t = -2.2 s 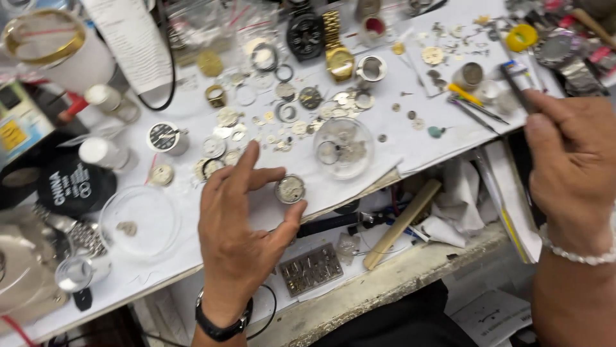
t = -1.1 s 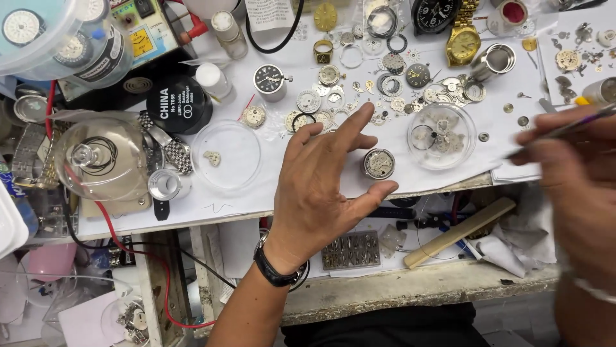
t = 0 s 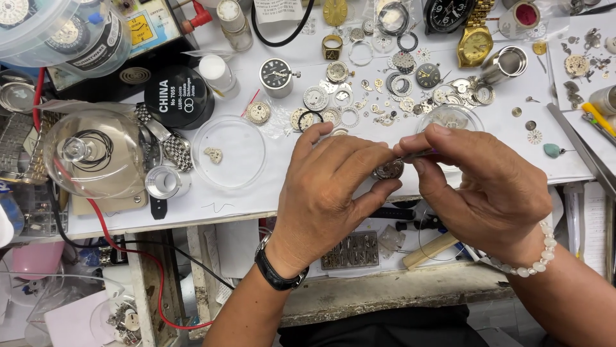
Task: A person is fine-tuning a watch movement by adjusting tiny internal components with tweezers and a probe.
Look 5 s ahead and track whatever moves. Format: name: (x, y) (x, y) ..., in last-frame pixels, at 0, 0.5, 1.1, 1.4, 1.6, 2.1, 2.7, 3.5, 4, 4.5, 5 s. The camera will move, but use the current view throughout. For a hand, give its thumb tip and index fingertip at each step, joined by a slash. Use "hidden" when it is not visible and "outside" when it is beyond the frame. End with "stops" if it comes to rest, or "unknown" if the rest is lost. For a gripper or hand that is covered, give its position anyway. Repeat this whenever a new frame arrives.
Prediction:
steel tweezers: (587, 152) (587, 152) (587, 152) (587, 152) (587, 152) (587, 152) (591, 159) (593, 165) (572, 198) (491, 216) (488, 213)
purple-banded precision screwdriver: (422, 153) (411, 155) (412, 157) (412, 157) (416, 154) (415, 154) (509, 137) (576, 135) outside stops
left hand: (397, 176)/(390, 153) (399, 175)/(389, 155) (400, 177)/(386, 157) (400, 178)/(387, 156) (398, 178)/(387, 157) (399, 178)/(386, 157) (401, 179)/(390, 157) (415, 184)/(394, 140) (408, 179)/(395, 135) (408, 177)/(394, 141) (408, 177)/(395, 141)
right hand: (417, 153)/(436, 132) (404, 157)/(426, 136) (410, 154)/(426, 136) (411, 154)/(425, 138) (418, 148)/(429, 131) (418, 150)/(433, 133) (500, 137)/(579, 96) (580, 172)/(595, 137) (595, 225)/(550, 207) (447, 201)/(459, 192) (447, 199)/(455, 192)

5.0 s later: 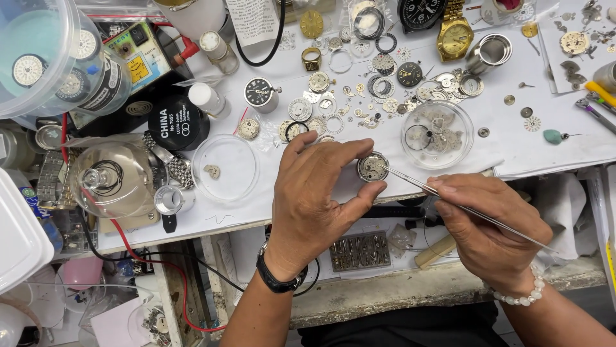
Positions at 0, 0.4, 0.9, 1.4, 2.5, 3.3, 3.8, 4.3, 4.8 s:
steel tweezers: (472, 210) (533, 198) (519, 227) outside hidden (534, 156) stops
purple-banded precision screwdriver: (597, 116) (597, 116) (597, 116) (597, 116) (502, 125) (354, 162) (347, 164) (350, 164) (355, 162)
left hand: (385, 180)/(367, 146) (387, 182)/(365, 144) (379, 179)/(365, 146) (380, 182)/(364, 142) (379, 186)/(356, 150) (376, 181)/(362, 158) stops
right hand: (436, 197)/(442, 190) (500, 180)/(511, 173) (483, 220)/(497, 201) outside (496, 122)/(506, 104) (385, 147)/(396, 132) (381, 152)/(387, 132) (387, 147)/(400, 133) (386, 146)/(399, 131)

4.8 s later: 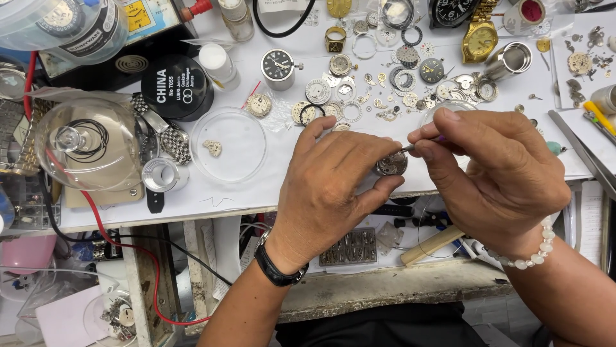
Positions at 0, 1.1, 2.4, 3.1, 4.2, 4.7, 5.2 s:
purple-banded precision screwdriver: (429, 143) (426, 144) (424, 146) (428, 144) (426, 149) (431, 147) (416, 149)
left hand: (402, 173)/(394, 149) (404, 173)/(394, 148) (403, 174)/(394, 148) (403, 174)/(393, 148) (402, 173)/(394, 148) (400, 177)/(388, 133) (400, 174)/(385, 147)
right hand: (420, 136)/(446, 120) (415, 142)/(441, 126) (418, 144)/(443, 122) (429, 138)/(447, 116) (420, 146)/(444, 124) (427, 143)/(455, 124) (415, 141)/(432, 123)

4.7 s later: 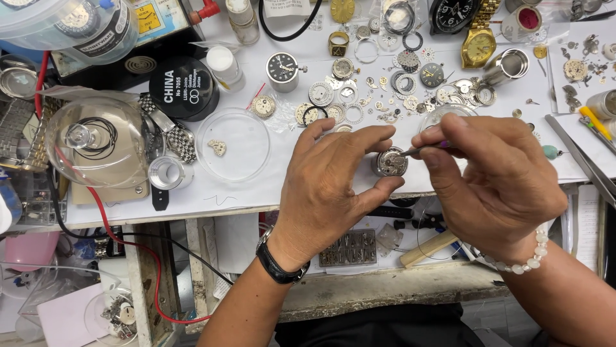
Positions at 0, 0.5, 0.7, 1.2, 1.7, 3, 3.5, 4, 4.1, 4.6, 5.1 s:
purple-banded precision screwdriver: (431, 147) (418, 147) (418, 147) (411, 150) (402, 151) (408, 152) stops
left hand: (400, 177)/(389, 133) (401, 175)/(386, 147) stops
right hand: (427, 144)/(454, 126) (415, 142)/(432, 125) (415, 143)/(433, 125) (404, 146)/(421, 134) (402, 149)/(419, 129) (409, 150)/(422, 128) (412, 146)/(425, 128) (407, 153)/(424, 134) (414, 148)/(428, 128) (407, 153)/(425, 134) (413, 149)/(428, 128)

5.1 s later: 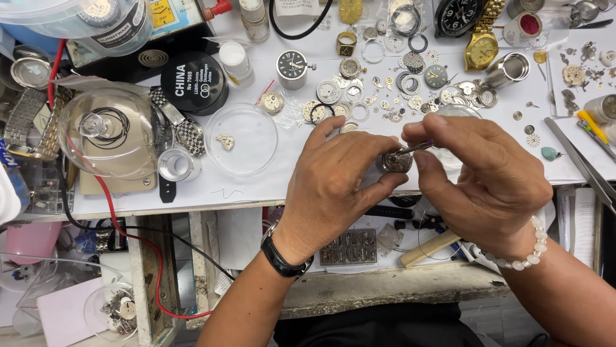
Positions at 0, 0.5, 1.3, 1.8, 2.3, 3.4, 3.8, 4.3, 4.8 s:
purple-banded precision screwdriver: (418, 147) (458, 147) (443, 155) (443, 153) (443, 152) (428, 155) (440, 150) (440, 153) (435, 156)
left hand: (407, 170)/(395, 145) (411, 171)/(394, 145) (412, 171)/(396, 132) (410, 169)/(396, 133) (410, 170)/(396, 134) (411, 168)/(396, 140) stops
right hand: (419, 144)/(435, 123) (449, 144)/(490, 120) (437, 148)/(464, 131) (440, 146)/(462, 129) (439, 146)/(464, 126) (425, 154)/(452, 136) (432, 149)/(454, 128) (434, 150)/(457, 131) (427, 157)/(452, 133)

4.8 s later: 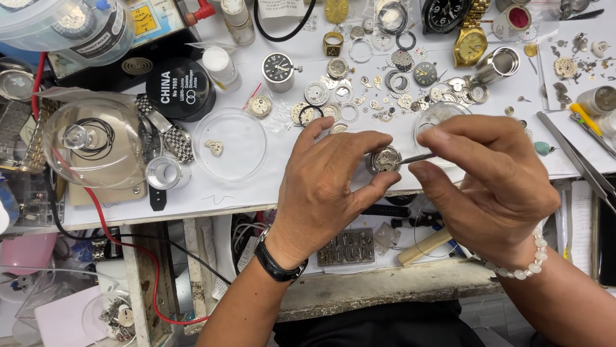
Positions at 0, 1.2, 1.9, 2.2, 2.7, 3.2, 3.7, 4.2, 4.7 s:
steel tweezers: (579, 161) (579, 161) (579, 161) (579, 161) (581, 161) (533, 185) (475, 215) (526, 215) (483, 210)
purple-banded precision screwdriver: (422, 157) (420, 159) (524, 128) outside stops
watch movement in round metal holder: (385, 160) (385, 161) (388, 161) (396, 159) (400, 157) stops
left hand: (400, 170)/(383, 141) (399, 171)/(383, 143) (403, 174)/(385, 140) (407, 175)/(388, 139) (409, 173)/(390, 140) (407, 173)/(387, 128) (408, 173)/(389, 132) (408, 172)/(391, 133) (405, 170)/(394, 122)
right hand: (415, 158)/(438, 134) (418, 156)/(438, 136) (522, 119)/(592, 80) outside (578, 168)/(591, 135) (504, 195)/(523, 174) (447, 207)/(460, 196) (490, 190)/(499, 185) (456, 195)/(468, 184)

